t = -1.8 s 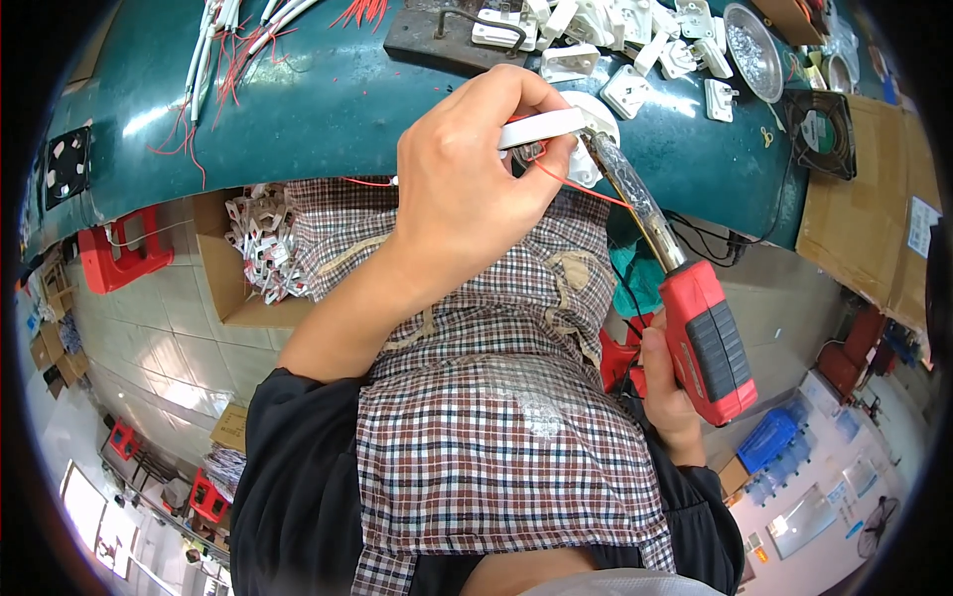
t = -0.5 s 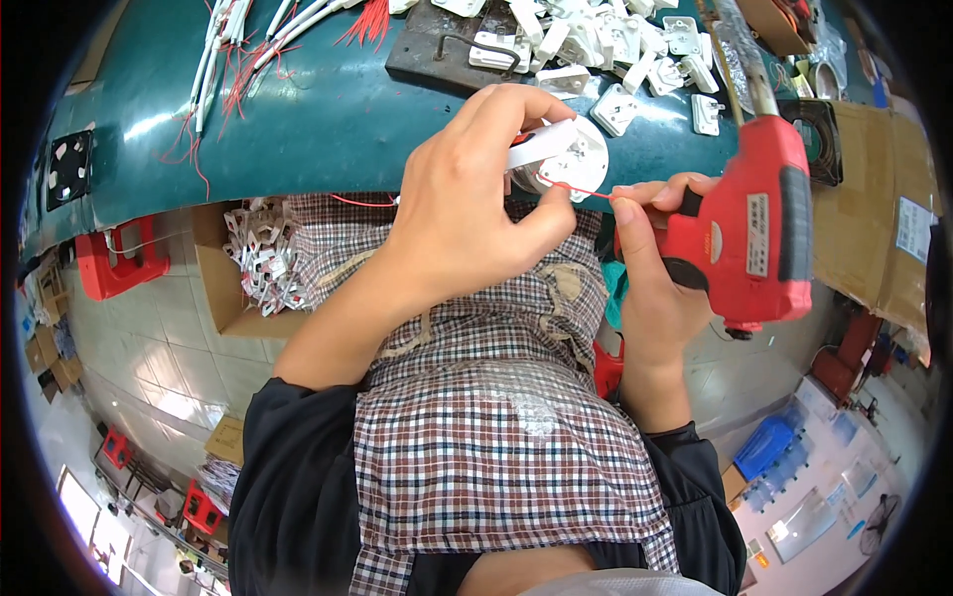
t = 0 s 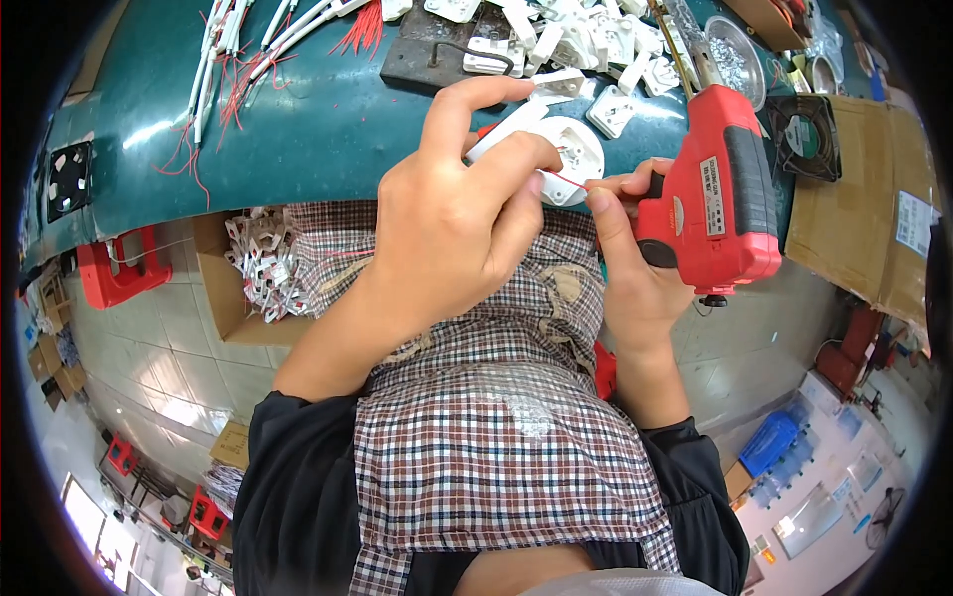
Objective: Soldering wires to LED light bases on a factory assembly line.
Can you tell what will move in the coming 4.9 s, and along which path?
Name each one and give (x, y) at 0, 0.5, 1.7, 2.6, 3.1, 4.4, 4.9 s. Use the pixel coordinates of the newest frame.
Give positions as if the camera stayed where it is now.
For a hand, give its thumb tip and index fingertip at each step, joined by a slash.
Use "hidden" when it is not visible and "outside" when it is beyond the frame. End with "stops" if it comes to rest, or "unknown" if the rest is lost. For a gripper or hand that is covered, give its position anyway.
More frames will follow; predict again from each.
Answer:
red soldering gun: (718, 171) (689, 164) (722, 350) (721, 342) (722, 342) (725, 116) (711, 92)
left hand: (525, 179)/(554, 159) (546, 180)/(542, 167) stops
right hand: (591, 194)/(634, 167) (582, 195)/(642, 157) (660, 365)/(677, 343) (664, 361)/(681, 346) (663, 361)/(677, 345) (685, 139)/(735, 129) (667, 114)/(725, 115)

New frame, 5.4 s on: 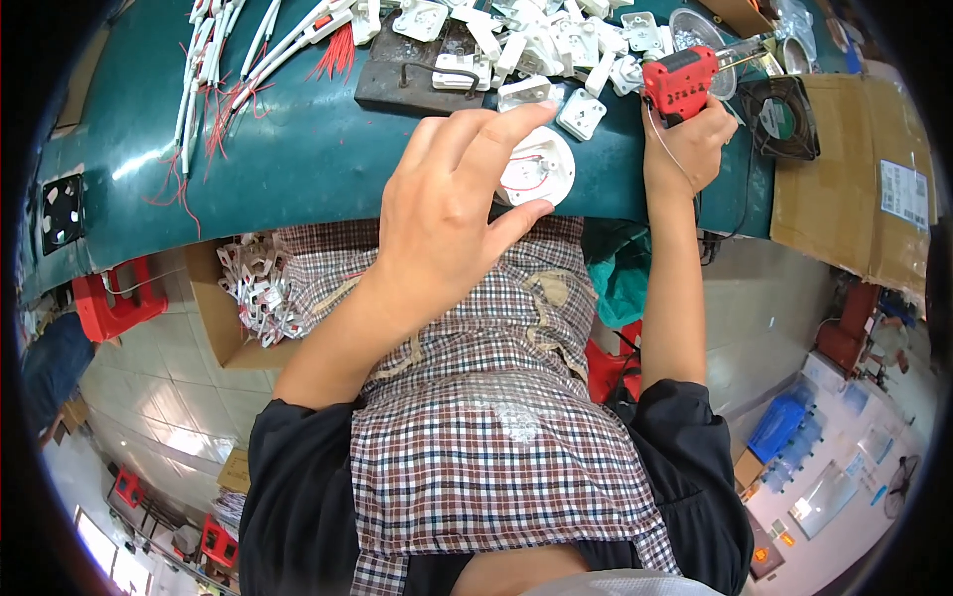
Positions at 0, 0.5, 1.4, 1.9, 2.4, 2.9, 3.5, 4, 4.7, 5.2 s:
red soldering gun: (683, 80) (710, 136) (560, 251) (624, 229) (734, 210) (723, 167) (665, 207) (621, 192) (661, 164) (678, 157)
white lamp housing with stalk and red wires: (438, 145) (376, 157) hidden hidden hidden hidden hidden hidden hidden hidden
white plug base plate: (533, 165) (447, 158) hidden hidden hidden hidden hidden hidden hidden hidden
white lamp housing with stalk and red wires: hidden hidden hidden hidden (304, 11) (527, 121) (533, 156) (525, 166) (475, 196) (469, 201)
white plug base plate: (656, 127) (659, 134) (530, 178) (526, 174) (540, 164) stops
left hand: (528, 201)/(545, 120) (466, 200)/(415, 91) (371, 209)/(364, 186) (203, 87)/(194, 89) (280, 72)/(270, 28) (483, 187)/(488, 113) (494, 205)/(517, 136) (481, 207)/(489, 144) (502, 214)/(488, 175) (500, 194)/(484, 175)
right hand: (645, 103)/(704, 99) (658, 156)/(704, 141) (543, 203)/(575, 206) (566, 212)/(599, 198) (615, 210)/(657, 173) (573, 172)/(635, 125) (558, 179)/(626, 153) (553, 195)/(597, 156) (544, 216)/(572, 171) (571, 201)/(607, 139)

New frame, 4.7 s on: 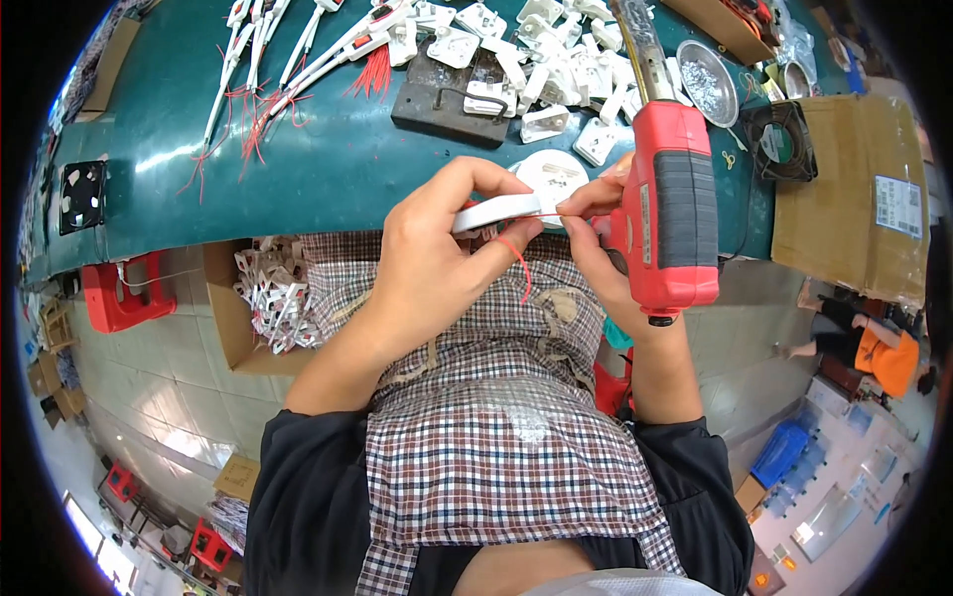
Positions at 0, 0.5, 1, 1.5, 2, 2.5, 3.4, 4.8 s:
red soldering gun: (667, 186) (682, 179) (741, 284) (728, 343) (692, 340) (686, 336) (691, 330) (611, 203)
white lamp housing with stalk and red wires: (500, 212) (495, 215) (517, 201) (517, 210) (525, 209) (521, 207) (516, 205) (470, 197)
left hand: (523, 229)/(513, 193) (522, 210)/(510, 192) (533, 193)/(525, 182) (536, 193)/(524, 182) (539, 192)/(526, 185) (540, 193)/(525, 185) (534, 196)/(524, 182) (496, 203)/(489, 180)
right hand: (561, 232)/(588, 192) (586, 220)/(620, 164) (668, 318)/(692, 251) (647, 368)/(671, 323) (627, 359)/(641, 338) (623, 356)/(636, 339) (624, 358)/(637, 335) (549, 234)/(613, 203)

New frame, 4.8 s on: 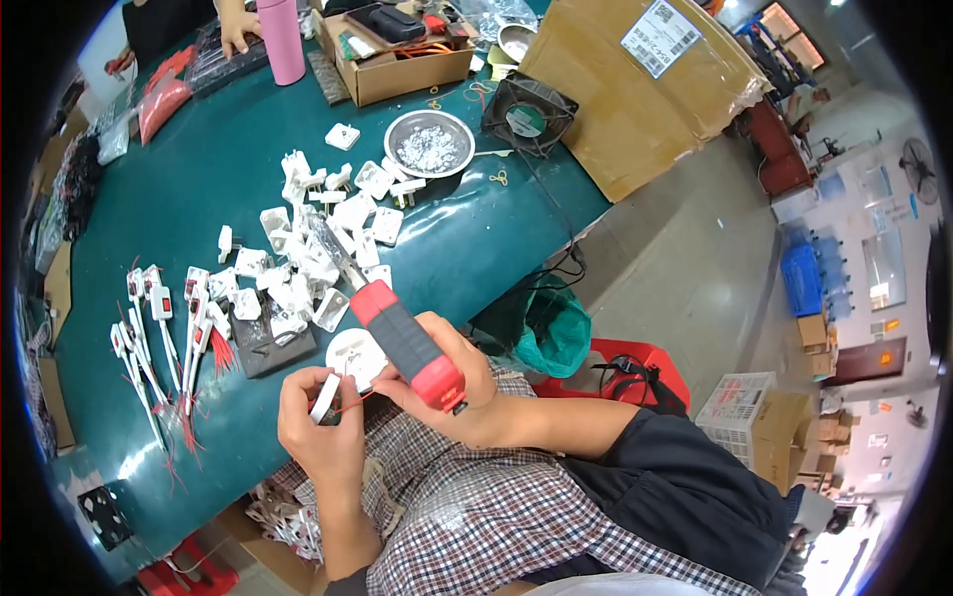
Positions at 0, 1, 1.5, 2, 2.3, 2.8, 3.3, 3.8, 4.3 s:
red soldering gun: (399, 335) (421, 293) (430, 296) (590, 338) (587, 352) (584, 351) (576, 353) (588, 347) (584, 349)
white lamp housing with stalk and red wires: (326, 398) (327, 370) (326, 366) (328, 364) stops
left hand: (346, 387)/(327, 379) (369, 374)/(358, 373) stops
right hand: (381, 389)/(395, 339) (401, 368)/(400, 305) (401, 375)/(414, 318) (552, 399)/(547, 356) (559, 400)/(551, 385) (557, 395)/(550, 383) (553, 396)/(538, 378) stops

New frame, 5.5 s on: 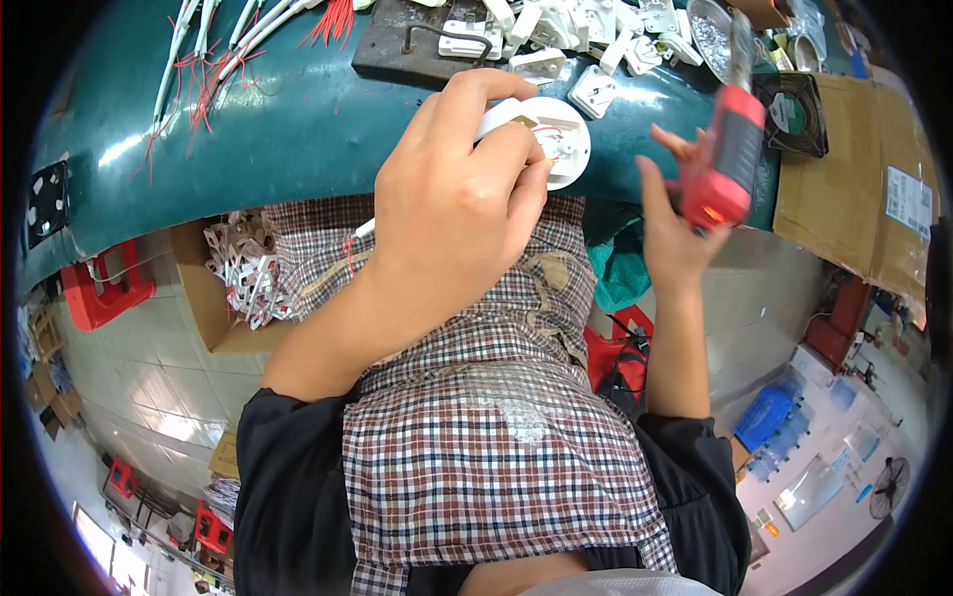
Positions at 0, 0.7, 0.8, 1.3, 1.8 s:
red soldering gun: (727, 149) (658, 103) (672, 114) (674, 109) (690, 86)
white lamp housing with stalk and red wires: (505, 116) (504, 108) (504, 106) (417, 144) (185, 270)
white plug base plate: (557, 143) (557, 143) (557, 143) (510, 132) (207, 270)
white plug base plate: (594, 91) (614, 102) (613, 116) (612, 119) (633, 107)
left hand: (529, 169)/(518, 162) (528, 152)/(518, 149) (529, 151)/(518, 147) (494, 171)/(468, 92) (206, 283)/(183, 250)
right hand: (644, 161)/(697, 134) (608, 130)/(665, 102) (619, 137)/(674, 112) (625, 138)/(668, 114) (635, 101)/(687, 84)

